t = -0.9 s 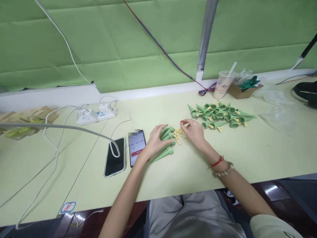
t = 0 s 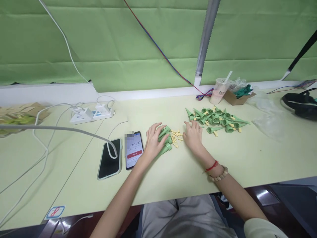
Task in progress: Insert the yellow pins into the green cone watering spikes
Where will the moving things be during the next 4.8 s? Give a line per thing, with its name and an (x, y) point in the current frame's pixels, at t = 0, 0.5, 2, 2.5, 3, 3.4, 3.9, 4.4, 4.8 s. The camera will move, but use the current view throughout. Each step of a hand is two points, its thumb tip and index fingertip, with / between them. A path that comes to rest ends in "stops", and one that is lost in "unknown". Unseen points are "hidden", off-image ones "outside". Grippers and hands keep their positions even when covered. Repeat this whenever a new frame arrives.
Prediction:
green cone watering spike: (183, 127) (182, 125) (164, 131) stops
left hand: (168, 135)/(167, 126) (168, 135)/(169, 127) (167, 134)/(165, 142) (168, 134)/(167, 140) unknown
right hand: (188, 132)/(185, 123) (187, 123)/(183, 117) (169, 134)/(170, 135) (170, 132)/(170, 136) (167, 134)/(172, 137) (167, 135)/(172, 137) (169, 132)/(168, 135) (168, 133)/(169, 136) (168, 137)/(168, 138)

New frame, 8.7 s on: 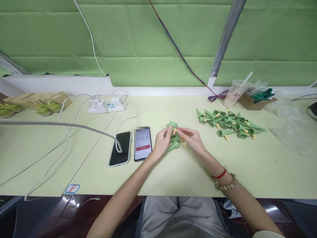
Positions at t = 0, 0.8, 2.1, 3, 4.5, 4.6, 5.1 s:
green cone watering spike: (172, 127) (173, 127) (161, 124) (170, 126) (170, 126) (171, 126) (176, 128)
yellow pin: (175, 130) (177, 131) (165, 124) (174, 130) (174, 128) (174, 129) (178, 133)
left hand: (173, 127)/(173, 137) (173, 127)/(172, 138) (160, 122)/(166, 132) (171, 125)/(171, 136) (170, 127)/(170, 137) (170, 127)/(171, 136) (173, 130)/(173, 138)
right hand: (178, 131)/(176, 129) (176, 133)/(177, 130) (187, 124)/(185, 127) (180, 129)/(178, 130) (179, 132)/(180, 132) (179, 131)/(179, 132) (178, 133)/(176, 135)

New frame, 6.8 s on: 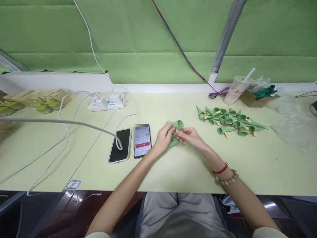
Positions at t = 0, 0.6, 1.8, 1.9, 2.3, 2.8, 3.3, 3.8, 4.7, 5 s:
left hand: (174, 128)/(178, 126) (176, 129)/(176, 136) (176, 128)/(178, 128) (176, 128)/(177, 127) (176, 129)/(177, 128) (174, 126)/(178, 127) (176, 128)/(178, 128) (173, 125)/(177, 127) (179, 130)/(181, 126) (178, 129)/(182, 126)
right hand: (176, 131)/(174, 136) (177, 132)/(181, 140) (175, 132)/(177, 136) (175, 131)/(178, 135) (176, 133)/(180, 137) (176, 129)/(172, 134) (176, 134)/(182, 136) (175, 128)/(174, 134) (178, 131)/(179, 133) (180, 128)/(179, 133)

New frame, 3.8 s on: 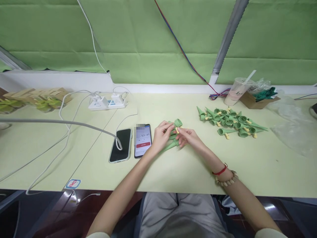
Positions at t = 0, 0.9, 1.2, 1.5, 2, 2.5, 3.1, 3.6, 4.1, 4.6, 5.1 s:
green cone watering spike: (177, 124) (177, 128) (177, 127) (176, 129) (172, 129) (170, 128) (174, 130) (172, 129) (175, 130) (171, 128) (171, 128)
yellow pin: (177, 130) (180, 132) (182, 132) (182, 136) (178, 130) (175, 133) (180, 131) (177, 132) (177, 130) stops
left hand: (174, 126)/(178, 127) (180, 130)/(182, 127) (179, 129)/(183, 127) (181, 130)/(183, 122) (178, 128)/(179, 127) (174, 126)/(175, 125) (178, 128)/(180, 130) (176, 129)/(177, 127) (179, 130)/(182, 128) (175, 125)/(177, 126) (174, 126)/(177, 127)
right hand: (177, 128)/(175, 134) (179, 131)/(180, 134) (181, 128)/(180, 133) (178, 132)/(177, 136) (175, 137)/(178, 138) (172, 135)/(172, 137) (177, 138)/(182, 143) (174, 134)/(172, 134) (176, 132)/(175, 134) (177, 133)/(179, 136) (175, 133)/(173, 135)

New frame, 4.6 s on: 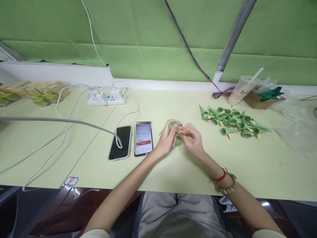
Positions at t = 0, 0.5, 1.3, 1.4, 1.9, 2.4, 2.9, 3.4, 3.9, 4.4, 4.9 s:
green cone watering spike: (173, 127) (173, 126) (175, 128) (175, 128) (175, 131) (173, 130) (175, 132) (177, 133) (172, 129) (171, 132) (171, 136)
yellow pin: (179, 128) (179, 128) (179, 129) (176, 133) (175, 135) (175, 137) (172, 140) (177, 141) (172, 136) (173, 140) (170, 144)
left hand: (177, 124)/(179, 125) (177, 125)/(179, 126) (176, 123)/(180, 127) (173, 122)/(179, 126) (183, 131)/(182, 132) (173, 121)/(177, 130) (177, 125)/(179, 134) (181, 126)/(182, 135) (171, 119)/(177, 128) (179, 127)/(176, 136) (177, 127)/(175, 143)
right hand: (179, 132)/(181, 136) (177, 131)/(174, 134) (175, 136)/(178, 139) (175, 134)/(176, 132) (175, 136)/(182, 141) (171, 139)/(172, 137) (171, 138)/(170, 145) (174, 140)/(182, 146) (173, 135)/(168, 144) (172, 139)/(169, 146) (169, 144)/(167, 149)

